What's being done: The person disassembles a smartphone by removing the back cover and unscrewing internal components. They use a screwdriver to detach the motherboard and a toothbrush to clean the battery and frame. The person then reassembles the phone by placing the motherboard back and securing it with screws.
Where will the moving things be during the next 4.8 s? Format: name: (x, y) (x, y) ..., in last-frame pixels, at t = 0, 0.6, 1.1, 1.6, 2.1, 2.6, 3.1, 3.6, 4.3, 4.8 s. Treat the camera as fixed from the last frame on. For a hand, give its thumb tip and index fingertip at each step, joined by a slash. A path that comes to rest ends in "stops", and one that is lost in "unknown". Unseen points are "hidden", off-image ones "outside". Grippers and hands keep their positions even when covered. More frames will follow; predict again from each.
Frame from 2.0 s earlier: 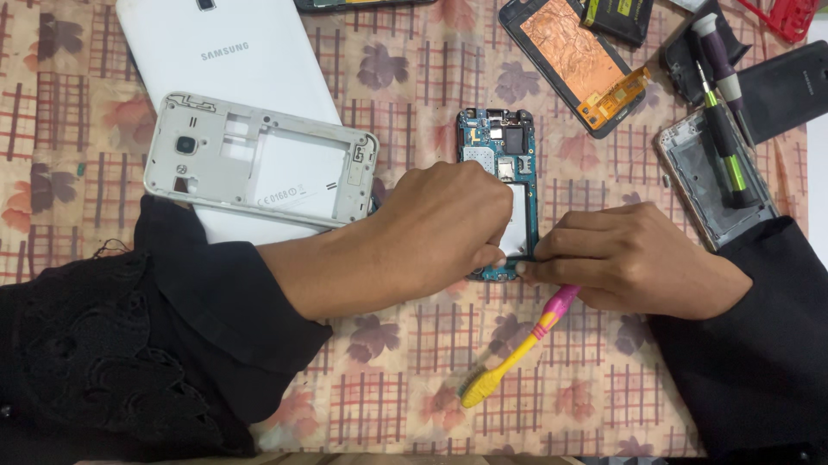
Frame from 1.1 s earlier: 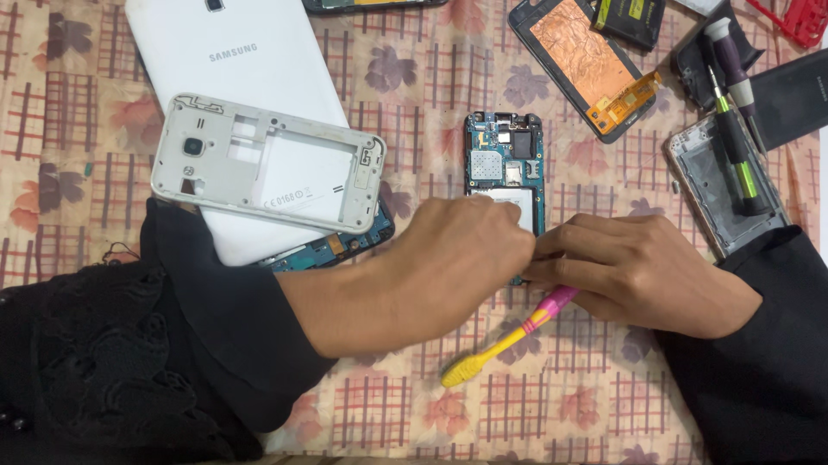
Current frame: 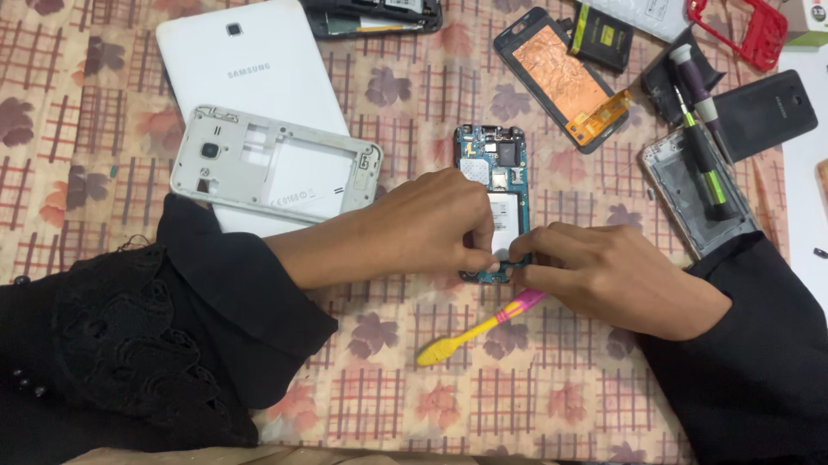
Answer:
opened smartphone body with blue motherboard and battery: (493, 201) (505, 213) (500, 238) (502, 245) (509, 244) (509, 244) (509, 244) (502, 239) stops
white phone rear frame: (277, 168) (277, 168) (304, 176) (445, 165) (505, 218) (501, 238) stops
pink and yellow toothbrush: (511, 311) (504, 327) (513, 344) (517, 352) (529, 376) (514, 414) (512, 422) (510, 422) (507, 406) (692, 201)
left hand: (479, 261)/(474, 253) (481, 275)/(464, 265) (313, 173)/(351, 120) (405, 265)/(511, 218) (471, 275)/(532, 261) (453, 318)/(522, 279) (460, 321)/(492, 278) (454, 335)/(477, 281) (473, 316)/(508, 177) (475, 315)/(510, 174)
right hand: (541, 290)/(532, 278) (534, 309)/(523, 296) (544, 331)/(529, 307) (548, 338)/(532, 315) (563, 360)/(564, 344) (556, 412)/(538, 370) (538, 418)/(537, 375) (551, 409)/(549, 382) (544, 403)/(535, 381) (704, 231)/(735, 223)

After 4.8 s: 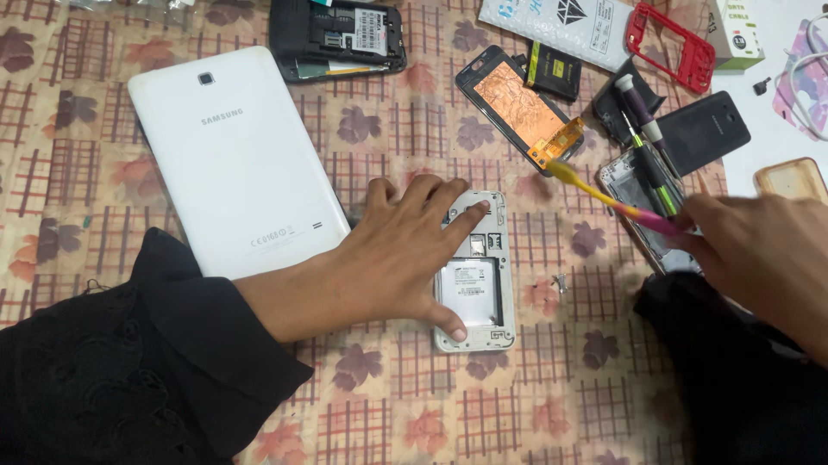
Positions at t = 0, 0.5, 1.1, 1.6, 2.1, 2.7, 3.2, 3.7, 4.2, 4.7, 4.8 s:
opened smartphone body with blue motherboard and battery: (474, 273) (478, 274) (477, 275) (478, 279) (477, 271) (502, 282) (493, 282) (497, 296) (511, 357) (515, 378) (517, 342)
white phone rear frame: (474, 270) (478, 271) (477, 272) (479, 276) (477, 267) (505, 280) (497, 281) (501, 294) (513, 352) (518, 372) (520, 338)
pink and yellow toothbrush: (647, 220) (603, 215) (613, 237) stops
left hand: (455, 344)/(478, 204) (456, 348)/(483, 211) (459, 344)/(485, 208) (445, 358)/(487, 214) (451, 370)/(480, 290) (510, 346)/(507, 300) (487, 335)/(489, 304) (488, 333)/(501, 314) (491, 263)/(515, 241) (476, 274)/(487, 250) (475, 255)/(481, 225)
right hand: (665, 246)/(692, 236) (514, 263)/(525, 222) (516, 267)/(532, 195) (513, 274)/(510, 197) (520, 264)/(517, 194) (549, 379)/(532, 282) (524, 344)/(526, 334) (536, 299)/(532, 293) (538, 295)/(536, 289) (528, 311)/(524, 304) (526, 287)/(524, 278)

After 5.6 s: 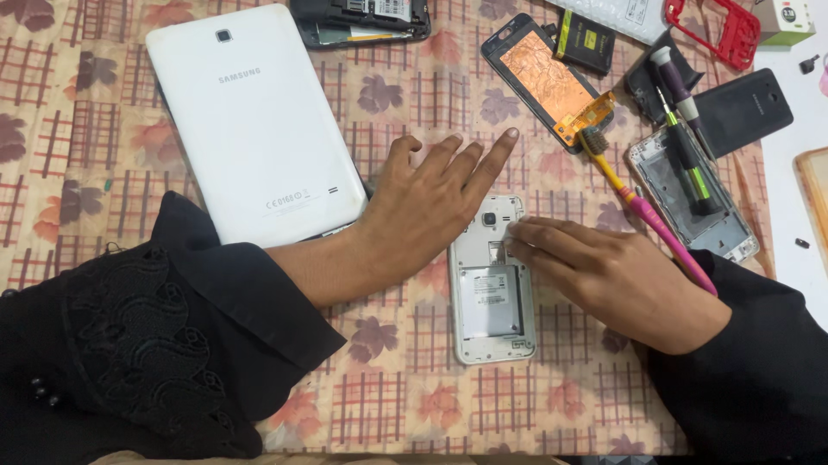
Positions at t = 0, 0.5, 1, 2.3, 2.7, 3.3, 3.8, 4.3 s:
opened smartphone body with blue motherboard and battery: (492, 279) (488, 253) (495, 244) (490, 238) stops
white phone rear frame: (492, 278) (488, 250) (495, 242) (490, 236) stops
green and black screwdriver: (684, 152) (700, 140) (709, 133) (565, 361) (557, 359) (557, 355) (559, 370) (558, 358)
left hand: (460, 198)/(504, 136) (499, 238)/(512, 200) (489, 274)/(513, 196) (455, 311)/(510, 195) (460, 311)/(512, 195) stops
right hand: (555, 271)/(518, 250) (664, 165)/(669, 150) (688, 157)/(698, 116) (645, 400)/(535, 327) (622, 400)/(536, 326) (610, 397)/(537, 324) (631, 423)/(542, 337) (624, 392)/(562, 341)

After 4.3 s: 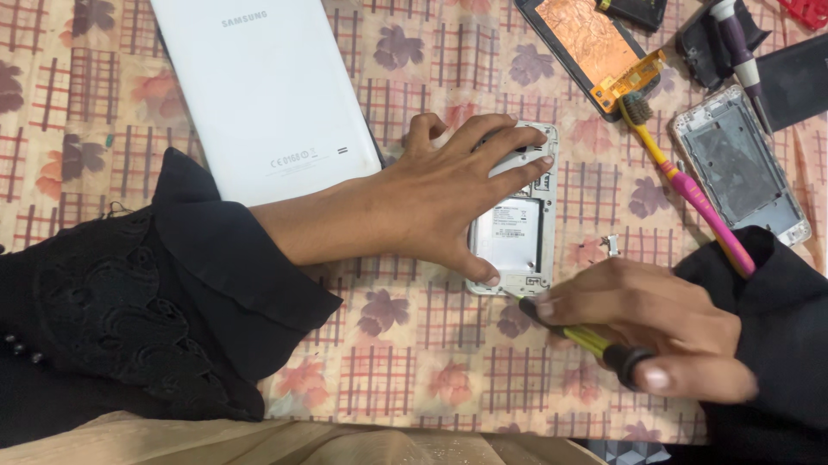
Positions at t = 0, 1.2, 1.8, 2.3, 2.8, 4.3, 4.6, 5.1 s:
green and black screwdriver: (578, 335) (565, 311) (551, 339) (554, 340) (573, 317) (562, 308) (556, 314) (614, 227)
right hand: (644, 377)/(579, 320) (616, 322)/(543, 297) (597, 356)/(535, 322) (576, 338)/(529, 316) (528, 330)/(558, 311) (578, 341)/(561, 308) (563, 316)/(522, 292) (629, 264)/(649, 226)

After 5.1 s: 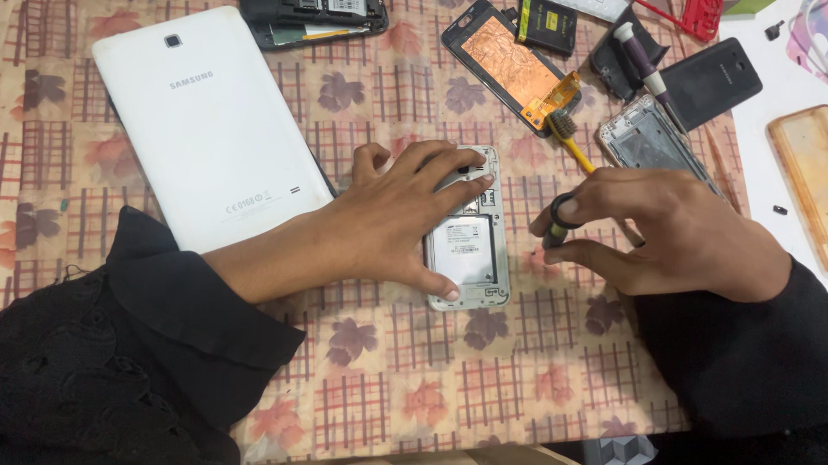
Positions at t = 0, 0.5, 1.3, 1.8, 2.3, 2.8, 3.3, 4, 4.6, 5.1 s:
green and black screwdriver: (558, 227) (556, 234) (584, 249) (581, 266) (580, 274) (581, 282) (551, 295) (534, 304) (541, 303) (524, 335)
left hand: (441, 307)/(480, 183) (441, 308)/(479, 183) (481, 285)/(474, 280) (481, 292)/(464, 284) (482, 293)/(471, 286) (464, 334)/(502, 263) (487, 281)/(496, 274) (485, 276)/(494, 273) (483, 280)/(493, 274) (477, 296)/(494, 273)
right hand: (576, 260)/(587, 223) (565, 269)/(581, 213) (572, 289)/(568, 243) (567, 312)/(529, 250) (609, 293)/(540, 265) (574, 324)/(525, 279) (538, 320)/(562, 284) (537, 324)/(555, 303) (569, 362)/(591, 302) (540, 381)/(551, 353)

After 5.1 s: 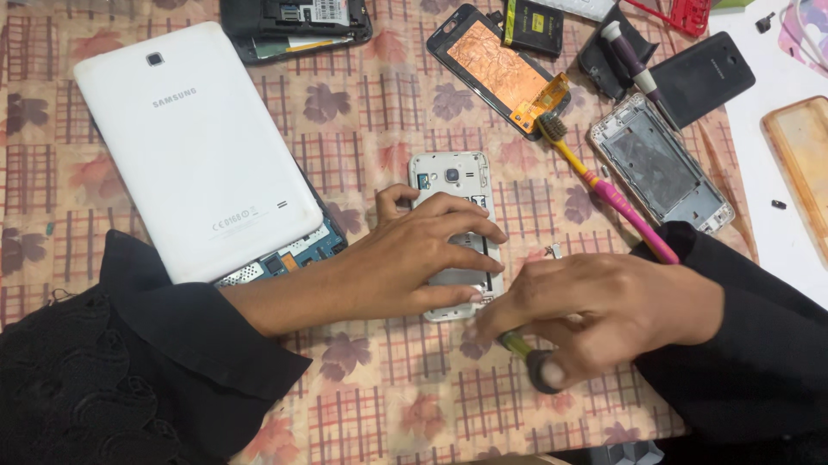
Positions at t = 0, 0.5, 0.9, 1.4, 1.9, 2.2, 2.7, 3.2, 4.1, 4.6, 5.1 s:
green and black screwdriver: (516, 345) (534, 330) (535, 346) (518, 330) (572, 307) (566, 249) (550, 261) (590, 309) (589, 325) (577, 306) (573, 311)
left hand: (472, 305)/(488, 281) (468, 313)/(485, 283) (469, 310)/(485, 280) (470, 310)/(485, 283) (468, 309)/(485, 282) (466, 310)/(485, 282) (466, 309)/(486, 283) (474, 310)/(482, 288) (474, 308)/(473, 300) (471, 303)/(473, 300) (471, 304)/(485, 295)
right hand: (534, 390)/(543, 363) (566, 354)/(517, 318) (554, 372)/(508, 330) (526, 375)/(557, 342) (558, 322)/(568, 299) (594, 268)/(591, 254) (564, 287)/(573, 268) (625, 312)/(543, 305) (649, 340)/(553, 304) (602, 306)/(542, 301) (627, 318)/(538, 314)

